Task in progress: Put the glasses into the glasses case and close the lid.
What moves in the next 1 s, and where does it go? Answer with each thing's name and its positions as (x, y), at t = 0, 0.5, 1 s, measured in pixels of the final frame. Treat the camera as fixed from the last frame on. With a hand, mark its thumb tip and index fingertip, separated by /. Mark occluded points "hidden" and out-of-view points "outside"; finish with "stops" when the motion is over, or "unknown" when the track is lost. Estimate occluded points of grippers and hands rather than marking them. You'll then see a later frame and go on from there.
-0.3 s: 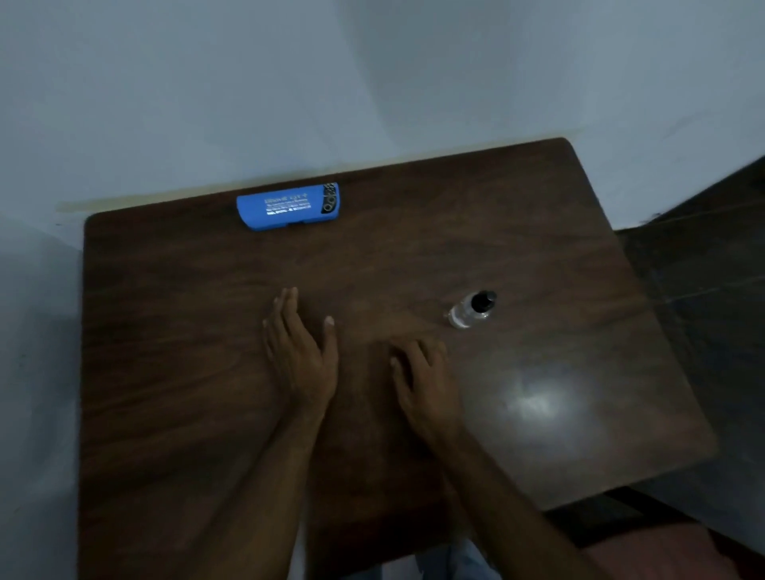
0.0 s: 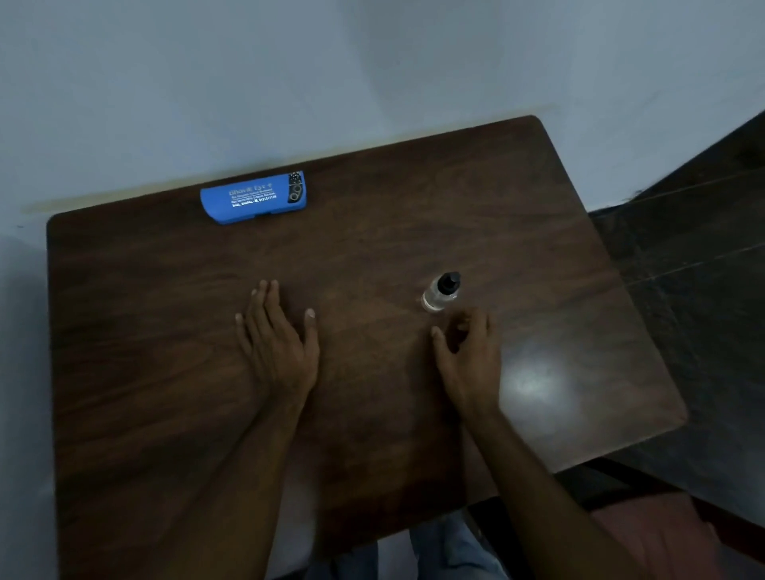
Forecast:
small clear spray bottle with black cap: (440, 292) (440, 291) (360, 205)
left hand: (306, 310)/(269, 286) (314, 311)/(279, 284) (312, 283)/(278, 254)
right hand: (434, 331)/(454, 319) (427, 303)/(448, 290) (357, 227)/(367, 203)

